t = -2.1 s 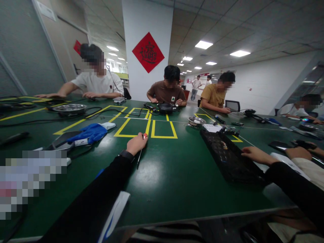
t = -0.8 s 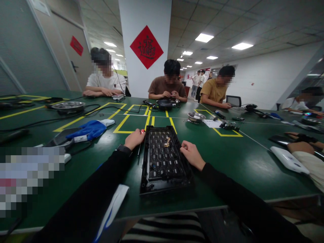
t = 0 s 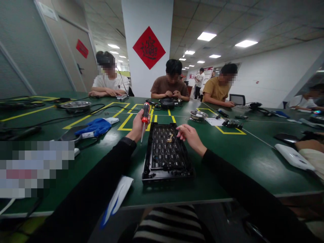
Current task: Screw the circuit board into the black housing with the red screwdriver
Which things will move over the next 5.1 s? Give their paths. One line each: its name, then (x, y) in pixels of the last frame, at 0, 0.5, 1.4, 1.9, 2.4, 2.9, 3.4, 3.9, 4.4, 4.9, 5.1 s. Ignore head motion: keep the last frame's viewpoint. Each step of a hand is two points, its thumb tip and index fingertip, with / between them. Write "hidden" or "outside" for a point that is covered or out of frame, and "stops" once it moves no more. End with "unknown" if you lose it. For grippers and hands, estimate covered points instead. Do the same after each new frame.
red and black screwdriver: (145, 119) (173, 121) (186, 130) (184, 134) hidden hidden hidden (183, 138) stops
small yellow circuit board: (171, 138) (171, 138) (171, 138) (171, 138) (170, 138) (167, 137) (167, 138) (157, 168) (157, 173) stops
left hand: (144, 110)/(151, 114) (165, 120)/(162, 111) (154, 128)/(154, 128) (154, 129)/(152, 127) (154, 128)/(154, 127) (169, 139)/(169, 137) (169, 138)/(168, 139) (158, 130)/(155, 127) stops
right hand: (181, 127)/(178, 130) (174, 121)/(173, 126) (186, 131)/(184, 137) (184, 135)/(184, 135) (171, 136)/(171, 136) (171, 136)/(169, 135) (168, 140)/(168, 134) (164, 166)/(162, 163) (164, 171)/(162, 169) stops

